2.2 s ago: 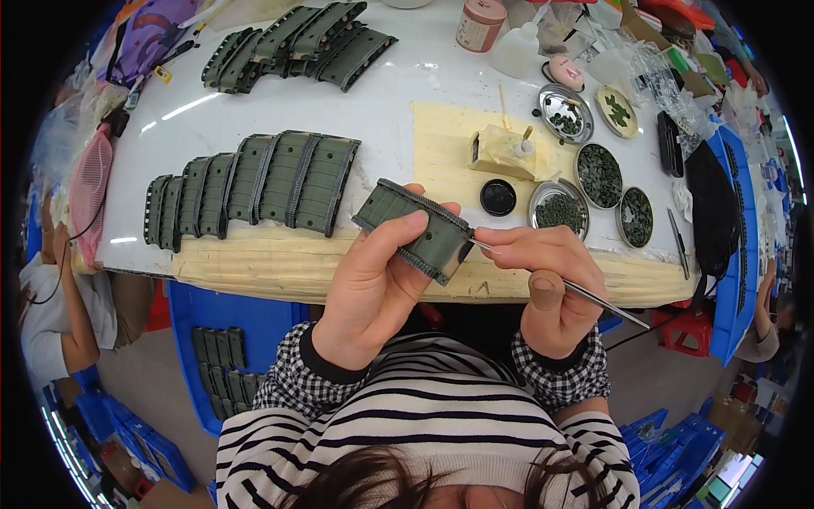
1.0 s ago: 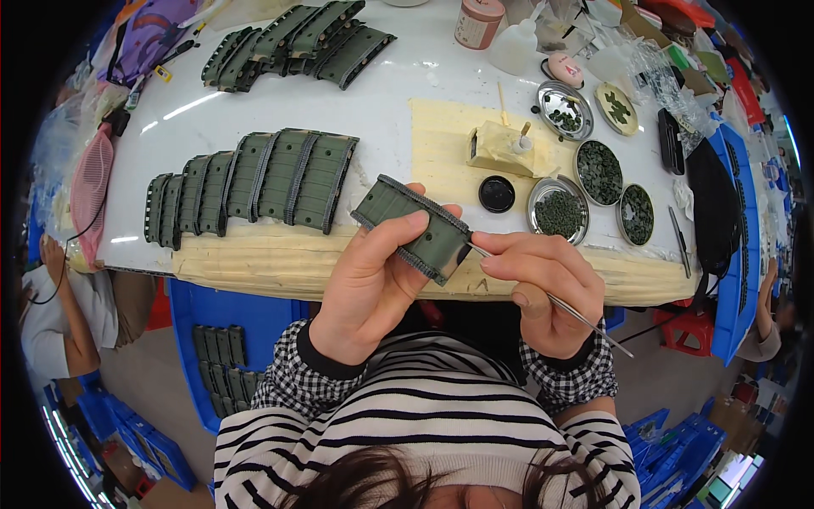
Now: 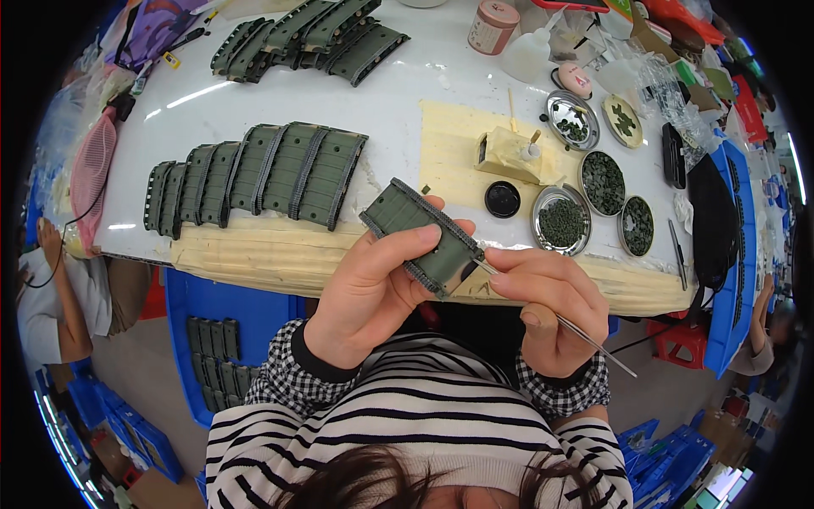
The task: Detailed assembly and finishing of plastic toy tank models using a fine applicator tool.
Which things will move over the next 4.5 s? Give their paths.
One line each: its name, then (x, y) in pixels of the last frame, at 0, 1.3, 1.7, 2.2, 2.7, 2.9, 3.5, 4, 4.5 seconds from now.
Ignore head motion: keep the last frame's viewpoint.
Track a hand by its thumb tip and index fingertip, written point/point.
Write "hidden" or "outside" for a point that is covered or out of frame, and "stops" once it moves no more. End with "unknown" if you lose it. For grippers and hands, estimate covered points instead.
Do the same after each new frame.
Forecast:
green camouflage toy tank hull: (421, 237) (421, 234) (422, 235) (420, 234) (421, 238) (421, 239) (409, 221) (413, 177) (419, 223)
metal tweezers: (557, 317) (548, 318) (550, 317) (549, 316) (551, 319) (552, 320) (597, 309) (580, 337) (624, 233)
left hand: (423, 231)/(438, 201) (417, 223)/(442, 200) (417, 226)/(443, 199) (418, 227)/(439, 201) (418, 230)/(445, 203) (419, 229)/(445, 202) (376, 200)/(412, 154) (341, 161)/(449, 163) (413, 214)/(409, 150)
right hand: (502, 307)/(497, 276) (493, 322)/(489, 279) (491, 325)/(488, 280) (492, 325)/(490, 281) (491, 325)/(490, 285) (490, 325)/(489, 286) (593, 333)/(544, 278) (533, 360)/(522, 294) (602, 217)/(589, 207)

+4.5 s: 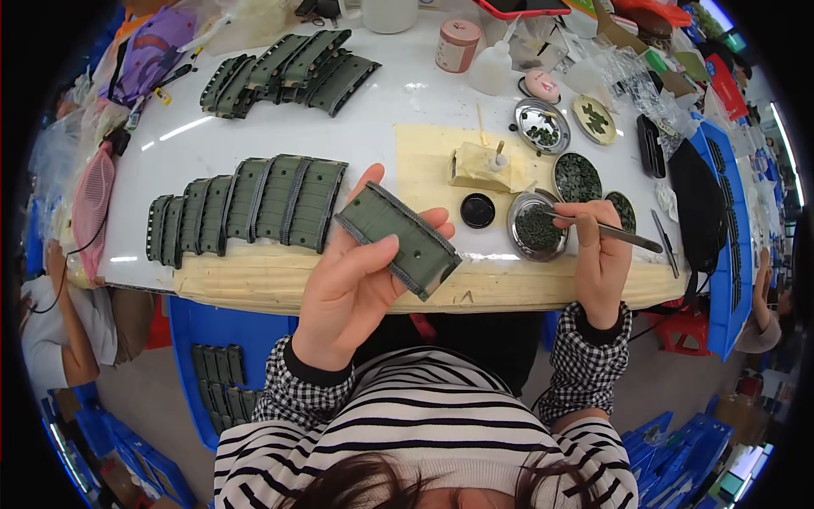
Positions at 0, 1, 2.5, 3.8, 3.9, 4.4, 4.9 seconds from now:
green camouflage toy tank hull: (397, 239) (451, 263) (450, 260) (406, 221) stops
metal tweezers: (600, 229) (555, 292) (543, 273) (554, 274) (541, 290) (535, 285) (535, 286)
left hand: (388, 232)/(384, 173) (444, 238)/(465, 255) (431, 234)/(461, 243) (370, 211)/(379, 174) stops
right hand: (576, 215)/(564, 208) (485, 304)/(484, 256) (506, 267)/(483, 246) (513, 260)/(494, 243) (503, 280)/(478, 262) (497, 274)/(472, 257) (494, 278)/(472, 259)

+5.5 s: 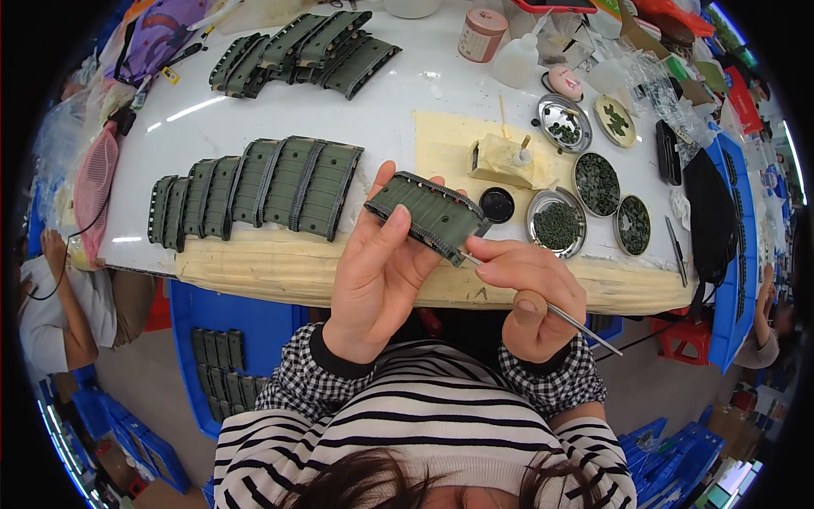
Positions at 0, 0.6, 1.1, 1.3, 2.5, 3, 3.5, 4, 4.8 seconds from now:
green camouflage toy tank hull: (426, 216) (430, 219) (435, 212) (427, 175) (469, 219) (477, 223) (419, 201) (430, 215) (429, 214)
metal tweezers: (543, 303) (530, 334) (573, 343) (574, 344) (548, 275) (545, 259) (571, 310) (554, 334) (551, 323)
left hand: (394, 206)/(406, 165) (398, 209)/(405, 159) (371, 182)/(434, 162) (365, 165)/(438, 168) (396, 203)/(460, 188) (417, 204)/(477, 197) (369, 198)/(383, 153) (399, 226)/(389, 145) unknown
right hand: (498, 291)/(485, 265) (473, 330)/(477, 281) (536, 333)/(528, 305) (536, 349)/(536, 307) (436, 296)/(530, 254) (479, 247)/(526, 253) (516, 306)/(531, 245) (491, 342)/(492, 281) (496, 322)/(487, 276)

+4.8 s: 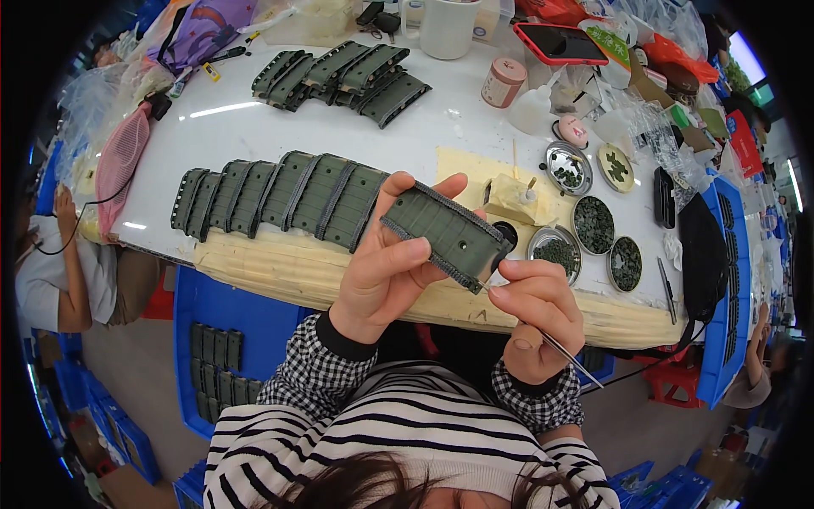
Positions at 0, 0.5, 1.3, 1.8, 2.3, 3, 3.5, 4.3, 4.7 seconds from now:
green camouflage toy tank hull: (446, 236) (446, 236) (444, 237) (445, 238) (452, 211) (487, 256) (444, 232) (449, 242) (448, 242)
metal tweezers: (543, 335) (540, 338) (539, 339) (540, 341) (569, 317) (538, 293) (548, 350) (527, 354) (527, 353)
right hand: (496, 332)/(491, 291) (488, 338)/(486, 296) (485, 340)/(484, 295) (498, 347)/(494, 298) (573, 321)/(527, 278) (445, 288)/(535, 265) (485, 347)/(505, 305) (472, 353)/(481, 310) (475, 351)/(482, 311)

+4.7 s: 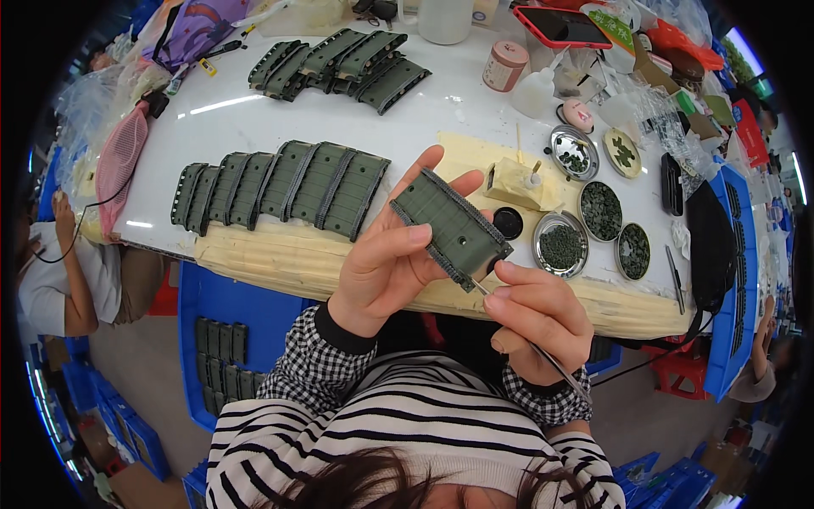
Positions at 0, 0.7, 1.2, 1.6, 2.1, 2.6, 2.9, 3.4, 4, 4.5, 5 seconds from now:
green camouflage toy tank hull: (450, 229) (450, 230) (448, 228) (457, 243) (476, 365) (397, 250) (405, 253) (412, 255) (435, 255) (451, 268) (448, 256)
metal tweezers: (533, 344) (536, 339) (537, 340) (587, 295) (536, 342) (493, 291) (482, 284) (519, 302) (543, 306) (536, 308) (545, 323)
tiny green plastic part: (473, 263) (473, 263) (473, 263) (473, 263) (473, 263) (471, 261) (473, 260) (476, 258) (480, 256) (474, 258) (496, 247)
left hand: (426, 230)/(438, 153) (426, 232)/(439, 157) (424, 233)/(431, 155) (439, 261)/(422, 188) (460, 383)/(500, 354) (407, 262)/(406, 217) (418, 268)/(416, 220) (423, 268)/(421, 220) (461, 267)/(471, 261) (461, 256)/(478, 265) (453, 266)/(443, 206)
right hand: (479, 342)/(486, 299) (485, 338)/(487, 297) (482, 331)/(488, 295) (547, 318)/(583, 264) (491, 411)/(531, 351) (479, 272)/(489, 263) (483, 268)/(489, 260) (499, 262)/(499, 251) (491, 272)/(489, 253) (475, 278)/(481, 259) (505, 267)/(515, 244)

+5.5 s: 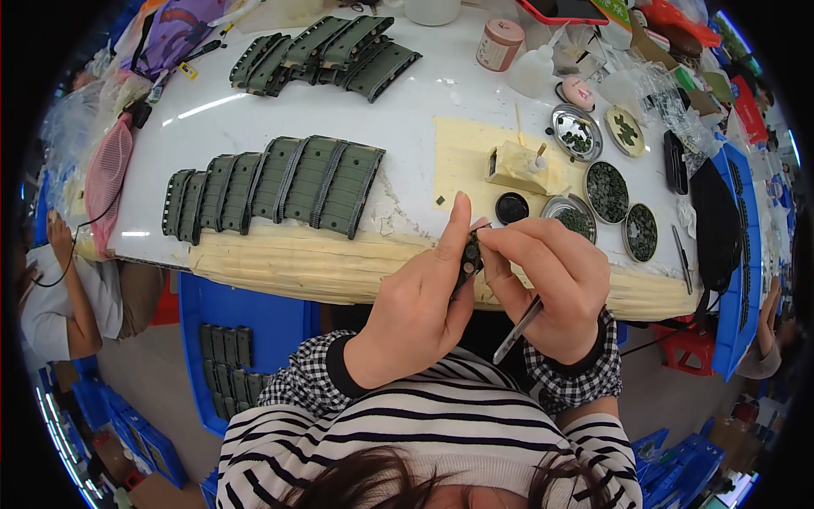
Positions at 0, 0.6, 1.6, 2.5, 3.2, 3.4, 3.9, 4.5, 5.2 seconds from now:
green camouflage toy tank hull: (468, 260) (471, 256) (476, 264) (460, 268) (453, 270) (453, 269) (450, 263) (467, 269) (458, 261)
metal tweezers: (533, 310) (513, 319) (549, 313) (626, 200) (611, 188) (616, 190) (638, 214) (527, 332) (526, 338)
left hand: (454, 275)/(459, 199) (455, 281)/(464, 201) (467, 282)/(477, 202) (463, 267)/(456, 199) (457, 268)/(452, 203) (458, 265)/(448, 199) (455, 261)/(457, 205) (467, 239)/(488, 247) (477, 255)/(481, 270)
right hand: (496, 258)/(497, 233) (508, 272)/(490, 233) (501, 263)/(499, 237) (617, 201)/(617, 190) (610, 191)/(612, 182) (623, 190)/(620, 180) (629, 193)/(621, 174) (505, 261)/(500, 239) (517, 284)/(504, 262)

